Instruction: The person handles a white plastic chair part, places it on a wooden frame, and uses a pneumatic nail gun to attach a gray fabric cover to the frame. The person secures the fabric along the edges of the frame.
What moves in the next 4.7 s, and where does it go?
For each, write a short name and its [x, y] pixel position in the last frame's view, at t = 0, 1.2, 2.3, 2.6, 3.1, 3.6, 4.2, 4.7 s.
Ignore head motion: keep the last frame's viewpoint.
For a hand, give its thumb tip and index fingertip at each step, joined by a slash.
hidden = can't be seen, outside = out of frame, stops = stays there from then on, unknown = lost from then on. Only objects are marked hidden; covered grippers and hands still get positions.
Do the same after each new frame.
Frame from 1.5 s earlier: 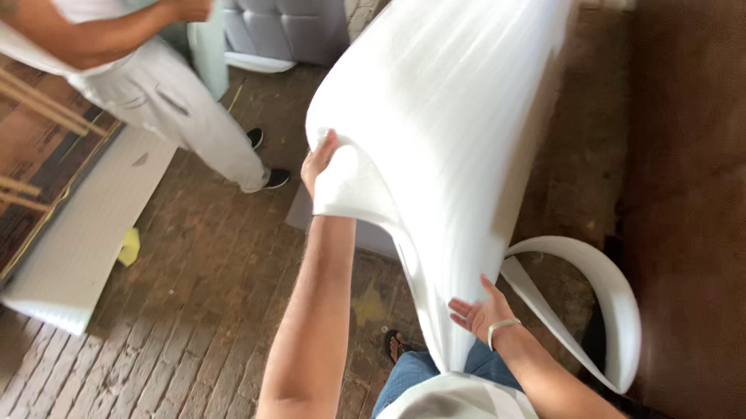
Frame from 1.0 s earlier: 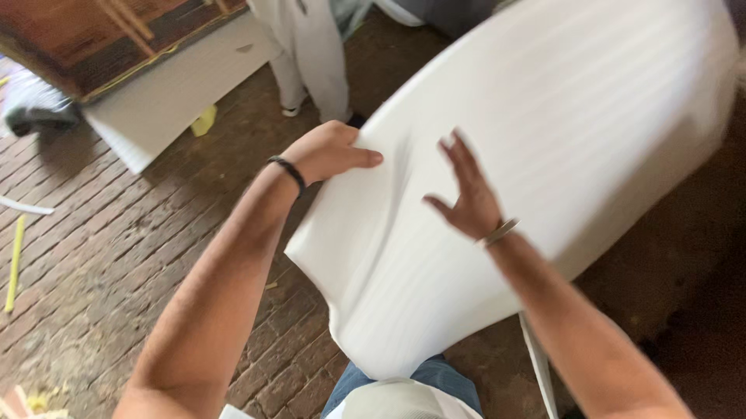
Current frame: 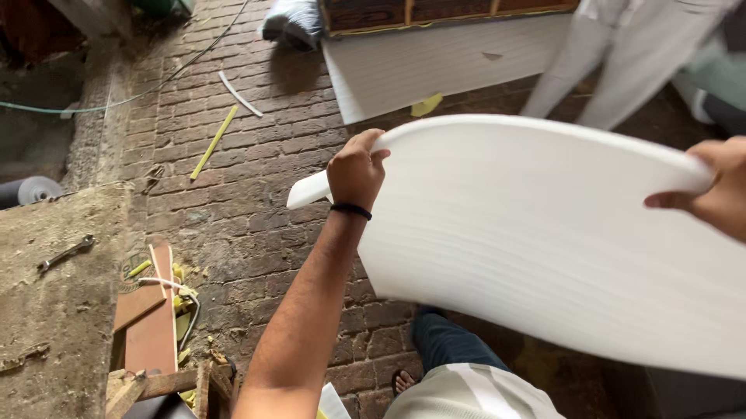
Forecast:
white foam sheet: [548, 239] outside outside outside outside outside outside outside
left hand: [386, 148]/[378, 133] outside outside outside outside outside outside outside
right hand: [643, 204]/[672, 181] outside outside outside outside outside outside outside

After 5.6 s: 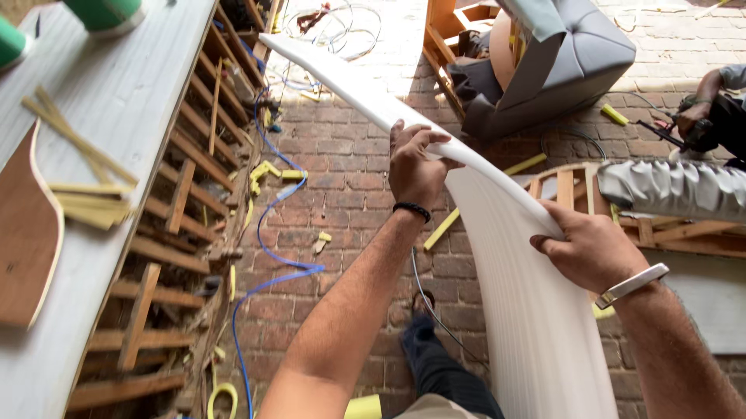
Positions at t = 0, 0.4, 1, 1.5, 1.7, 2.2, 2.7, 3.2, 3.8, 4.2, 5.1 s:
white foam sheet: [519, 268] [475, 132] [434, 17] outside outside outside outside outside outside outside outside
left hand: [458, 162]/[445, 141] [432, 43]/[425, 24] outside outside outside outside outside outside outside outside outside
right hand: [532, 241]/[536, 205] [488, 81]/[486, 61] outside outside outside outside outside outside outside outside outside

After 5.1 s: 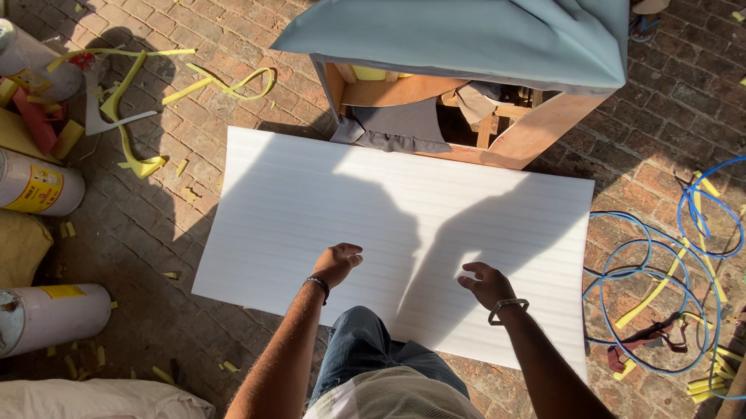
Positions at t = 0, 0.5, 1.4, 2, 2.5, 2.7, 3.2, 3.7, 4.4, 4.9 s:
partly upholstered wooden chair frame: [455, 87] [455, 87] outside outside outside [602, 22] outside [574, 25] [543, 12] [459, 82]
gray-blue fabric cover: [478, 35] [478, 35] [499, 23] outside outside outside outside [581, 26] [394, 95] [317, 187]
left hand: [359, 258]/[358, 250] [366, 141]/[367, 146] [332, 47]/[339, 49] outside [526, 12]/[522, 23] outside/[536, 14] [486, 73]/[456, 83] [409, 200]/[391, 205] [407, 123]/[392, 117] [341, 268]/[337, 255]
right hand: [459, 280]/[466, 267] [487, 181]/[504, 171] [521, 46]/[497, 67] outside outside outside outside/[728, 6] [637, 85]/[649, 66] [636, 96]/[641, 70] [548, 169]/[517, 139]

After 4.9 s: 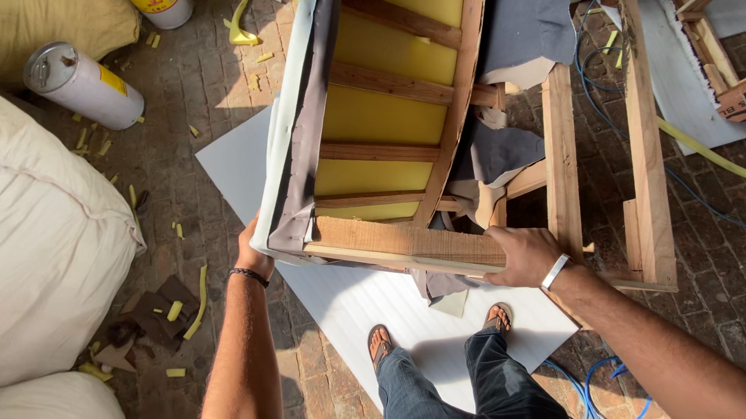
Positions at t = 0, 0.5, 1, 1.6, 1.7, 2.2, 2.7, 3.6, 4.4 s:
partly upholstered wooden chair frame: [478, 145] [480, 174] [476, 173] [436, 159] stops
gray-blue fabric cover: [286, 134] [327, 242] [330, 266] [321, 290] [329, 293] [389, 365] [375, 335] outside outside
left hand: [261, 214]/[273, 203] [365, 321]/[379, 311] [358, 294]/[349, 282] [414, 387]/[421, 364] [421, 382]/[424, 369] [427, 364]/[429, 356] [439, 372]/[433, 369] outside outside
right hand: [483, 279]/[484, 234] [613, 269]/[580, 235] [614, 263]/[570, 229] [460, 378]/[466, 361] [448, 398]/[453, 381] [427, 381]/[438, 372] [437, 372]/[445, 372] outside outside

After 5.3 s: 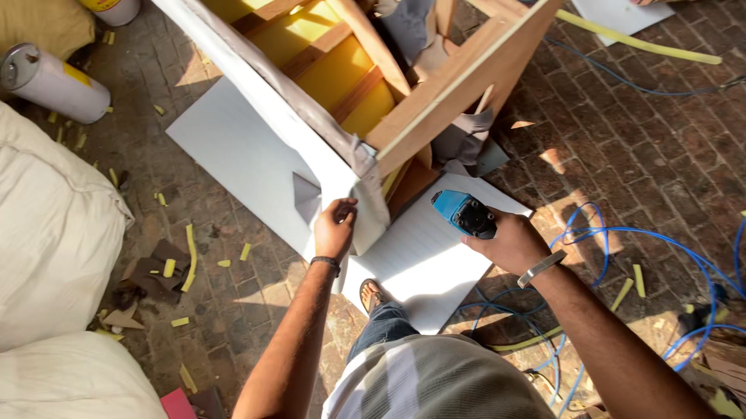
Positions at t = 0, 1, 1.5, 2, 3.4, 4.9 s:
gray-blue fabric cover: [291, 134] [250, 87] [253, 96] [258, 97] [298, 138] [298, 138]
blue pneumatic staple gun: [466, 216] [379, 166] [329, 194] [314, 174] outside outside
left hand: [353, 211]/[355, 202] [353, 169]/[351, 164] [337, 164]/[336, 161] [327, 160]/[333, 151] [443, 229]/[445, 228] outside
right hand: [465, 241]/[474, 229] [374, 205]/[378, 214] [323, 226]/[318, 240] [315, 205]/[318, 210] [457, 416]/outside outside

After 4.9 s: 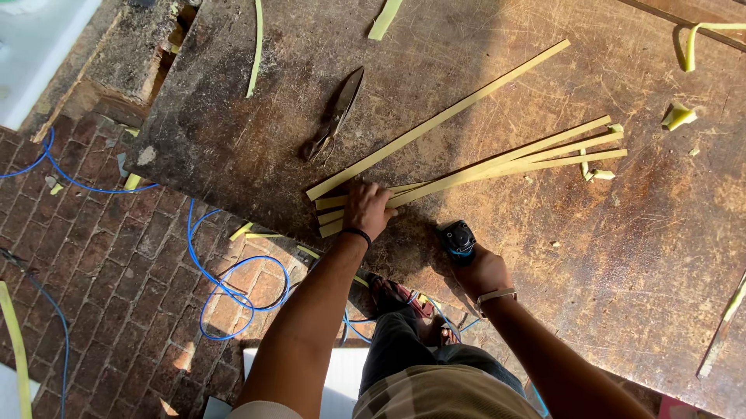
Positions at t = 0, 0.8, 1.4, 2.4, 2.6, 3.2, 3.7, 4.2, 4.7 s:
blue pneumatic staple gun: [458, 242] [453, 228] outside outside outside outside outside outside outside
long tan cardboard strip: [466, 177] outside outside outside outside outside outside outside outside
long tan cardboard strip: [472, 173] [269, 379] outside outside outside outside outside stops
left hand: [394, 212]/[385, 193] outside outside outside outside outside outside outside outside
right hand: [451, 256]/[464, 254] [438, 248]/[447, 250] outside outside outside outside outside outside outside

